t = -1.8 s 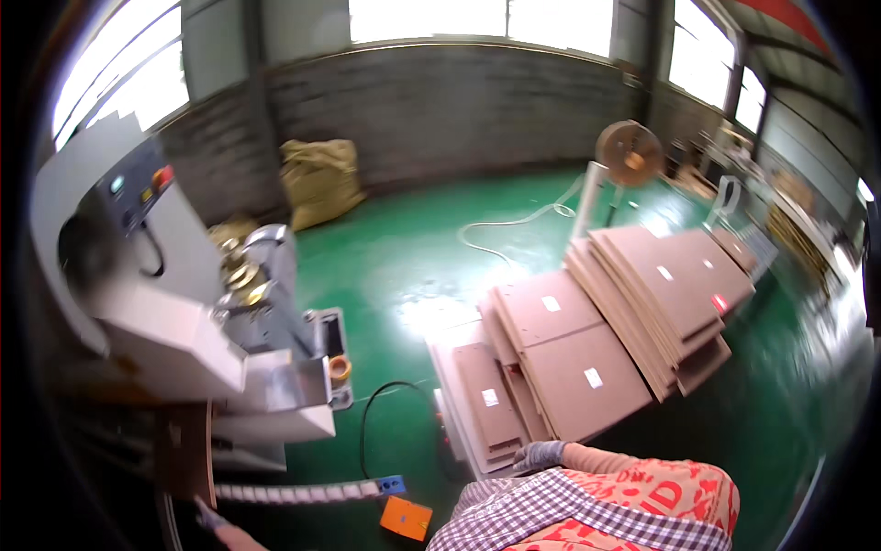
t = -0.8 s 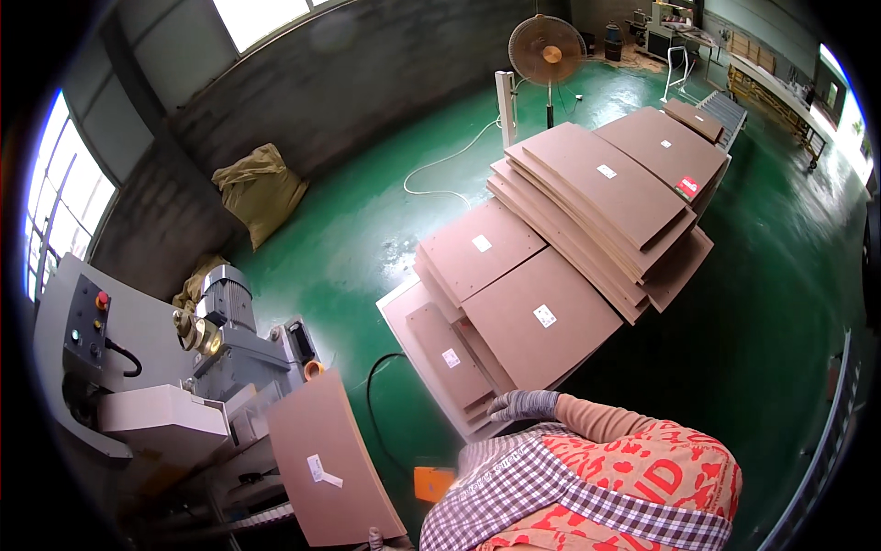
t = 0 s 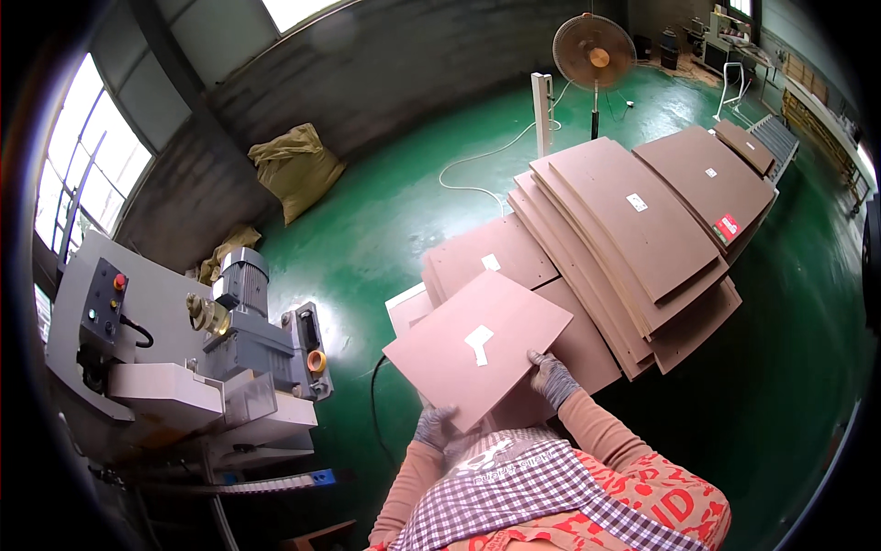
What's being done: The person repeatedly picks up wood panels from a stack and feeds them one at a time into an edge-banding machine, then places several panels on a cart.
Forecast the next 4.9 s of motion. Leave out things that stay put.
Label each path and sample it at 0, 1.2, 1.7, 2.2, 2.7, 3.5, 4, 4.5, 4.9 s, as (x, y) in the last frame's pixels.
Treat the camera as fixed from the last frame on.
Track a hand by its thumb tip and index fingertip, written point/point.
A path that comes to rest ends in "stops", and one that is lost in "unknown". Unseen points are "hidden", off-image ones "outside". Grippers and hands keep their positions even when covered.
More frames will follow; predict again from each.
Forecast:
brown wood panel with Y-shaped white label: (478, 347) (501, 331) (519, 312) stops
left hand: (455, 406)/(456, 386) (438, 384)/(440, 376) (514, 391)/(508, 376) (412, 456)/(410, 446) (349, 519)/(345, 511) (301, 528)/(299, 522) (284, 526)/(283, 521) (252, 520)/(259, 517) (240, 512)/(251, 511)
right hand: (529, 349)/(528, 342) (558, 344)/(557, 319) (542, 342)/(542, 315) (511, 392)/(506, 354) (518, 374)/(516, 346) (475, 411)/(472, 408) (475, 429)/(475, 422) (471, 449)/(472, 443) (480, 444)/(482, 438)

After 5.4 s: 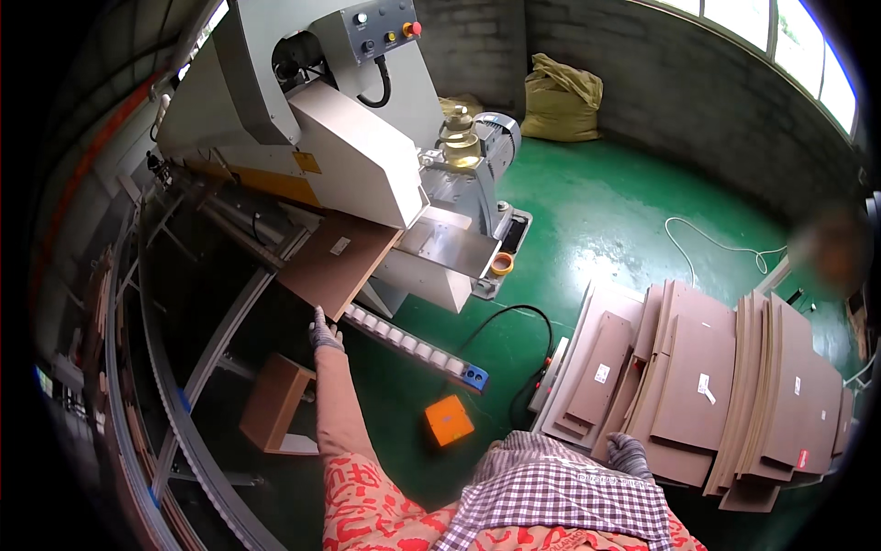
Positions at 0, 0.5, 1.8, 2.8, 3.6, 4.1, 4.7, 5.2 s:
brown wood panel with white label: (339, 259) (401, 292) (725, 387) (709, 377) (695, 384) stops
grooved brown wood panel without label: hidden hidden hidden hidden (316, 242) (316, 242) (343, 269) (496, 364)
left hand: (317, 307)/(315, 319) (408, 345)/(399, 341) (640, 423)/(632, 409) (654, 414)/(640, 402) (564, 376)/(562, 366) (329, 312)/(317, 320) (347, 303)/(339, 310) (509, 423)/(503, 410)
right hand: (610, 443)/(609, 438) (589, 415)/(583, 412) (709, 414)/(717, 416) (715, 378)/(727, 387) (697, 407)/(710, 398) (646, 406)/(646, 400) (616, 421)/(616, 417) (541, 394)/(536, 377)

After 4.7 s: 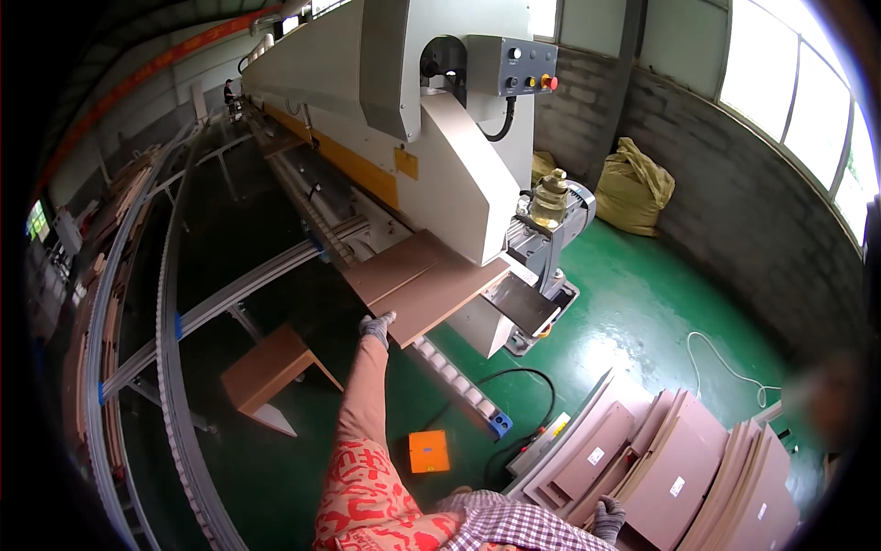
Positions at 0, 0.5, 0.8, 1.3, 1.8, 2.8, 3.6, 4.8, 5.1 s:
grooved brown wood panel without label: (425, 282) (557, 419) (696, 485) (712, 500) (687, 486) stops
grooved brown wood panel with white label: (282, 143) (282, 143) (282, 143) (282, 143) (282, 143) (282, 143) hidden (594, 408) (747, 439)
left hand: (394, 311)/(381, 314) (514, 474)/(512, 462) (520, 476)/(536, 464) (633, 492)/(637, 480) (615, 502)/(608, 485) (384, 400)/(385, 395) (358, 287)/(356, 294) (489, 450)/(485, 444) (549, 484)/(560, 473)
right hand: (600, 502)/(600, 499) (556, 457)/(553, 441) (617, 503)/(610, 486) (684, 520)/(678, 518) (677, 515)/(682, 519) (640, 476)/(639, 472) (573, 524)/(576, 519) (566, 446)/(557, 438) (630, 495)/(631, 484)

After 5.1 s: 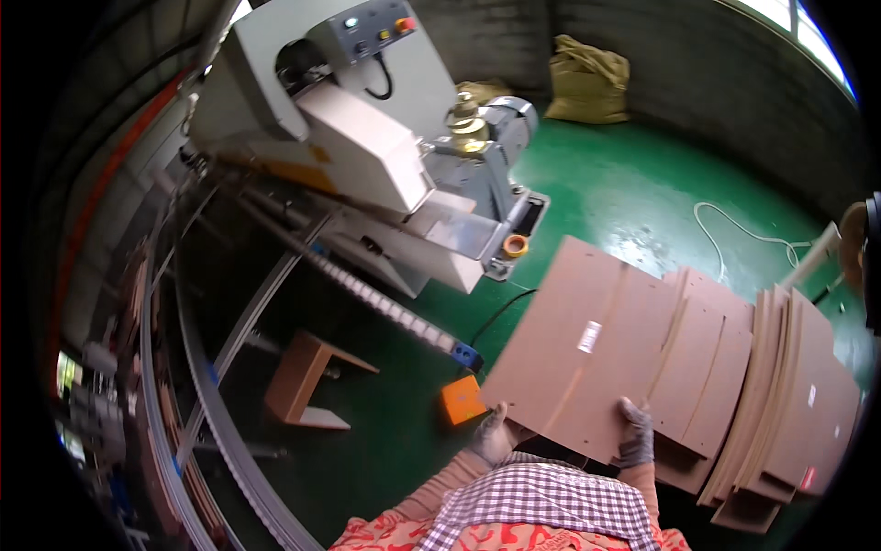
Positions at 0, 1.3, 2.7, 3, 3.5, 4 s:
grooved brown wood panel with white label: (585, 347) (682, 407) hidden hidden hidden hidden
left hand: (514, 407)/(532, 392) (625, 401)/(622, 412) unknown
right hand: (624, 401)/(626, 387) (666, 449)/(676, 449) unknown

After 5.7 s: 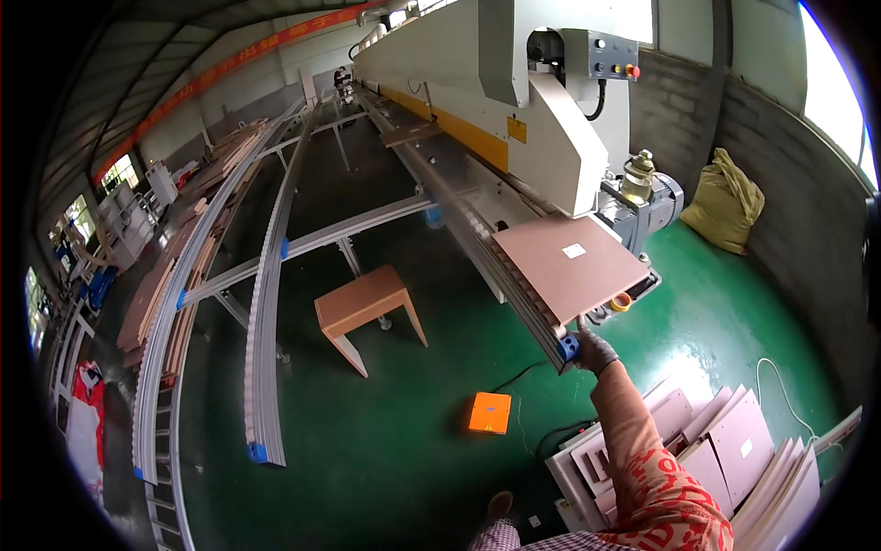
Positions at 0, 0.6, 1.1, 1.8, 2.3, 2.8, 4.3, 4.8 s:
brown wood panel with white label: (571, 262) (590, 311) (691, 477) (714, 474) (713, 471) (713, 471) hidden hidden
brown wood panel with label and drilled holes: (410, 134) (410, 134) (410, 134) (410, 134) (410, 134) (476, 211) (728, 470) (730, 476)
left hand: outside (448, 450)/(453, 448) (619, 461)/(622, 452) (645, 448)/(642, 444) (492, 349)/(494, 349) (428, 238)/(418, 249) (651, 459)/(656, 445) (637, 507)/(630, 507)
right hand: (564, 357)/(560, 343) (617, 356)/(612, 351) (695, 520)/(687, 515) (655, 530)/(683, 525) (630, 475)/(641, 465) (604, 439)/(604, 434) (694, 511)/(690, 502) (697, 512)/(707, 514)

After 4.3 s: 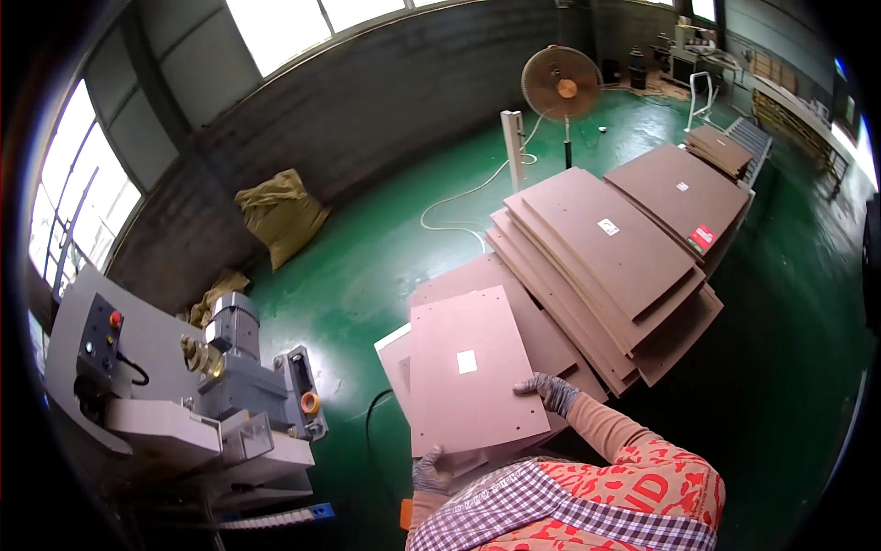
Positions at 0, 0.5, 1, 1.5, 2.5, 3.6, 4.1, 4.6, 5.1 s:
brown wood panel with label and drilled holes: (471, 369) (491, 340) stops
small brown wood panel with white label: hidden hidden hidden (148, 523) (148, 523) (148, 523) (193, 504) (283, 455) (443, 411)
left hand: (438, 449)/(428, 435) (497, 444)/(499, 443) (356, 514)/(354, 509) (318, 539)/(312, 536) (308, 524)/(302, 520) (263, 506)/(275, 490) (246, 493)/(252, 489) (330, 487)/(328, 480) (465, 435)/(467, 429)
right hand: (515, 389)/(506, 386) (524, 367)/(532, 349) (506, 415)/(508, 396) (432, 479)/(427, 466) (464, 479)/(459, 467) (460, 478)/(458, 470) (463, 485)/(465, 472) (446, 440)/(443, 438) (537, 411)/(534, 404)

